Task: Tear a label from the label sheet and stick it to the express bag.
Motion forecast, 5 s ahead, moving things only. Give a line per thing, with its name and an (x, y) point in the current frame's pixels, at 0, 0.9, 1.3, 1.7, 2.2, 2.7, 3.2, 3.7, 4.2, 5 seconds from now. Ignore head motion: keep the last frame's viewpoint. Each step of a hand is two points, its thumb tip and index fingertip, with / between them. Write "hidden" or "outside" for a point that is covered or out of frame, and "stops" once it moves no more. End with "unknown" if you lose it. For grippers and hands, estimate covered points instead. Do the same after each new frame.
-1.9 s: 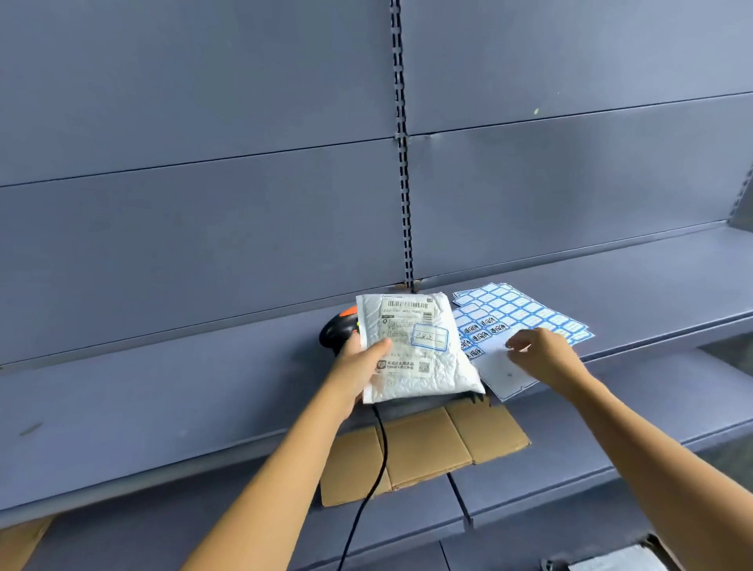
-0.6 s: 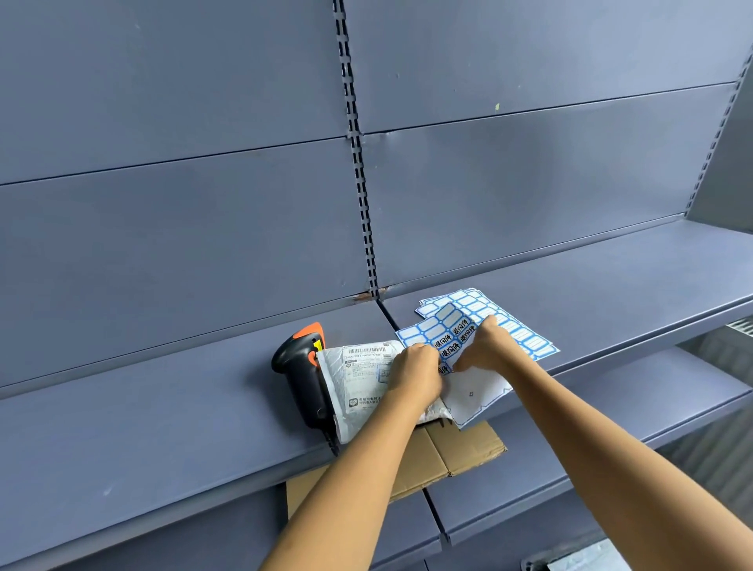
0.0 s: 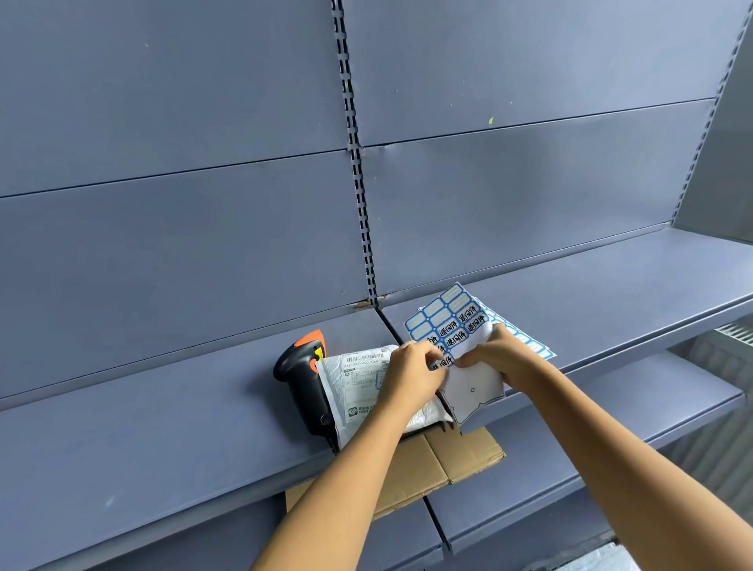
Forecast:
blue-bordered label with writing: (440, 361) (447, 361) (450, 364) (445, 360) (439, 360) (437, 357) (429, 351) (407, 343) (405, 363) (404, 382)
left hand: (442, 367)/(441, 355) (449, 360)/(448, 362) (453, 363)/(450, 362) (445, 357)/(443, 360) (436, 361)/(440, 369) (434, 356)/(439, 363) (422, 347)/(426, 353) (392, 348)/(391, 355) (378, 366)/(376, 364) (355, 388)/(385, 371)
right hand: (458, 366)/(461, 344) (450, 366)/(460, 324) (456, 370)/(477, 304) (456, 363)/(471, 308) (453, 369)/(471, 324) (463, 377)/(472, 341) (461, 347)/(512, 304) (413, 337)/(413, 345) (413, 359)/(416, 355) (409, 379)/(412, 384)

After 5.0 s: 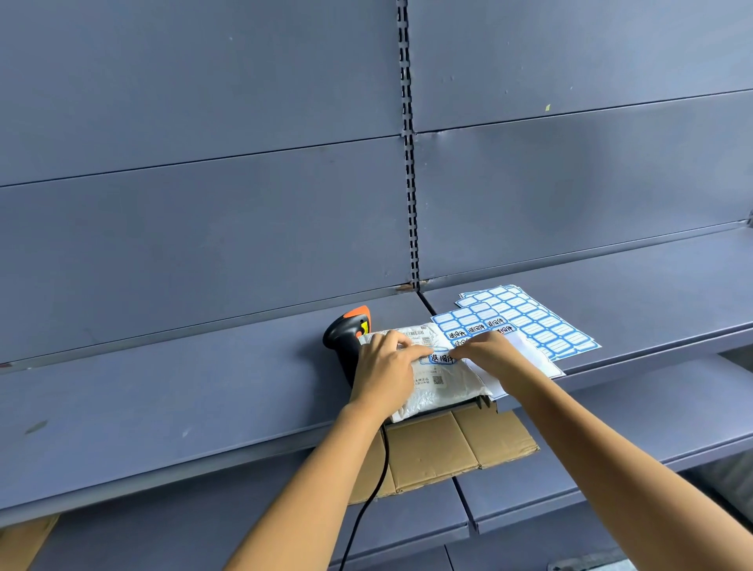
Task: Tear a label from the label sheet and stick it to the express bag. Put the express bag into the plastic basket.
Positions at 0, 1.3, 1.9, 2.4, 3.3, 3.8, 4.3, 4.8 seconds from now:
small white express bag: (421, 371) (427, 367) outside outside outside outside hidden hidden
blue-bordered label with writing: (444, 358) (452, 365) outside outside outside outside hidden hidden
left hand: (398, 359)/(426, 346) (424, 406)/(387, 354) (644, 555)/(628, 508) outside unknown
right hand: (449, 355)/(451, 360) (471, 396)/(482, 346) outside outside unknown

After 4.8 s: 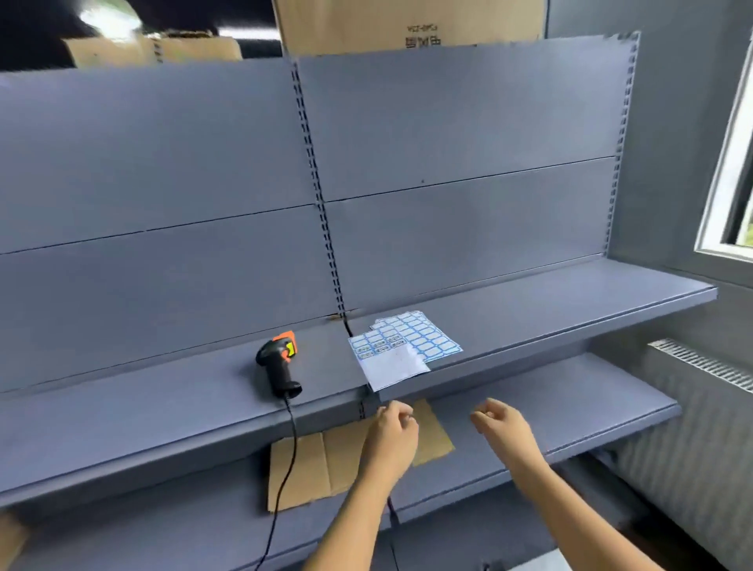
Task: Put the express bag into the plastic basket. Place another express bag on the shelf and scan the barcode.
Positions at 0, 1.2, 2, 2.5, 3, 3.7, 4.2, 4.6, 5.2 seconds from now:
left hand: (408, 416)/(415, 411) (141, 429)/(157, 418) (157, 532)/(173, 526) outside outside outside outside outside outside
right hand: (473, 418)/(479, 427) (225, 401)/(213, 408) (253, 513)/(249, 521) outside outside outside outside outside (144, 543)/(132, 539)

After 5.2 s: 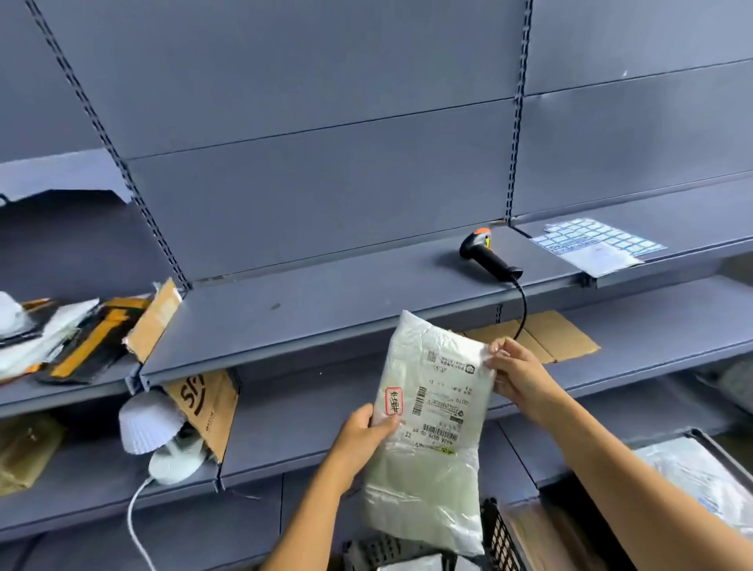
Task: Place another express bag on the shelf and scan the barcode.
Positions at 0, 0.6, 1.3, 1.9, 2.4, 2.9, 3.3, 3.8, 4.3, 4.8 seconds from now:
long pale green-white express bag: (431, 431) (462, 367) (472, 288) (434, 252) (502, 185) (569, 190) (539, 203) (498, 208) (492, 213) (490, 217)
black and orange barcode scanner: (487, 257) (487, 257) (487, 257) (487, 257) (487, 257) (485, 255) (453, 244) (468, 233) (492, 233) (487, 238)
left hand: (398, 416)/(398, 418) (432, 350)/(433, 349) (431, 286)/(436, 284) (456, 275)/(463, 262) (443, 298)/(453, 285) (503, 258)/(480, 263) (467, 254)/(455, 251) (490, 243)/(480, 239) (511, 248)/(500, 249) (505, 250)/(495, 253)
right hand: (484, 365)/(491, 357) (513, 308)/(524, 299) (524, 247)/(523, 239) (448, 274)/(451, 277) (509, 208)/(517, 193) (589, 191)/(594, 179) (557, 196)/(558, 186) (515, 205)/(513, 191) (509, 209)/(505, 194) (506, 213)/(501, 198)

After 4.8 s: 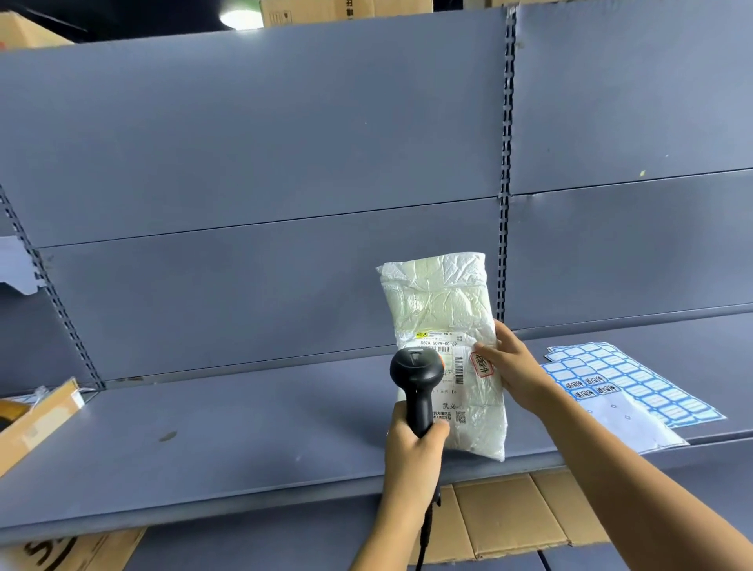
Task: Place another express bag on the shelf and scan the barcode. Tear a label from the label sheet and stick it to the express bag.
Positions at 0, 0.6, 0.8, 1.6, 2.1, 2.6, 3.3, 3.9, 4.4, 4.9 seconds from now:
partly used blue label sheet: (612, 409) (612, 409) (612, 409) (612, 409) (612, 409) (596, 406) (587, 391) (604, 394) (602, 396) (590, 396)
long pale green-white express bag: (446, 352) (446, 365) (457, 371) (473, 371) (469, 374) (492, 412) stops
black and orange barcode scanner: (419, 400) (415, 405) (386, 397) (371, 397) (370, 411) stops
blue-bordered label with writing: hidden hidden hidden hidden (610, 386) (610, 386) (589, 372) (590, 368) (590, 373) (582, 369)
left hand: (446, 422)/(434, 422) (434, 422)/(428, 422) (398, 402)/(385, 405) (384, 410)/(361, 394) (461, 396)/(446, 382) (472, 415)/(443, 388) (560, 380)/(560, 371) (597, 365)/(591, 366) (589, 371)/(588, 374) (574, 369)/(578, 376)
right hand: (472, 346)/(467, 324) (470, 357)/(465, 335) (483, 361)/(478, 340) (499, 361)/(493, 339) (496, 363)/(489, 344) (587, 402)/(629, 387) (599, 381)/(601, 364) (602, 366)/(616, 356) (600, 369)/(610, 357) (589, 367)/(601, 357)

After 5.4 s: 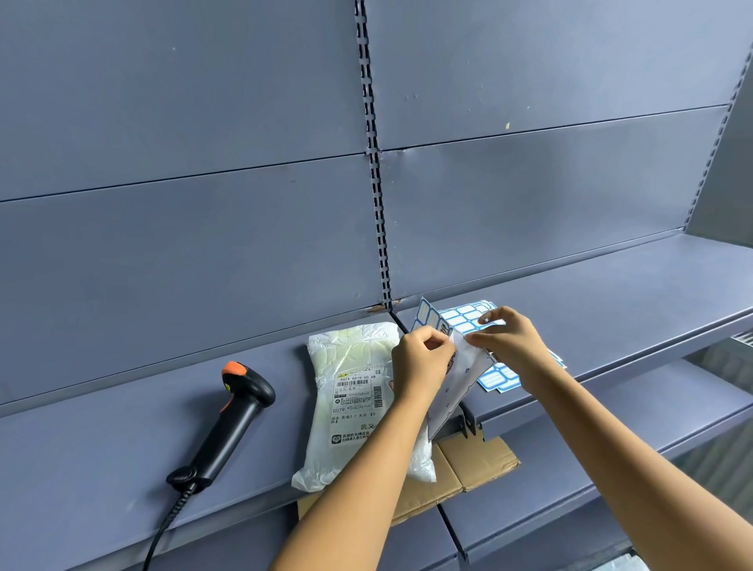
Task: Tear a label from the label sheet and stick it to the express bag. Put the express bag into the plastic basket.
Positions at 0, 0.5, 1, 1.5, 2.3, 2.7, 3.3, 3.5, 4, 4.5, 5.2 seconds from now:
partly used blue label sheet: (454, 365) (457, 360) (467, 381) (457, 404) stops
long pale green-white express bag: (358, 401) (358, 401) (358, 401) (358, 401) (358, 401) (358, 401) (370, 409) (355, 421) outside outside outside
blue-bordered label with writing: (452, 343) (453, 350) (448, 345) (390, 348) (397, 397) (401, 402) (404, 404) (400, 419) outside outside outside
left hand: (448, 343)/(454, 346) (449, 348)/(451, 352) (444, 349)/(445, 354) (379, 351)/(377, 355) (361, 407)/(352, 402) (362, 407)/(351, 399) (345, 423)/(320, 417) (343, 431)/(338, 419) outside outside outside
right hand: (468, 336)/(479, 324) (478, 344)/(491, 331) (496, 354)/(501, 341) (391, 340)/(415, 346) (416, 394)/(430, 387) (404, 398)/(420, 377) (413, 397)/(430, 383) (420, 409)/(430, 391) outside outside outside

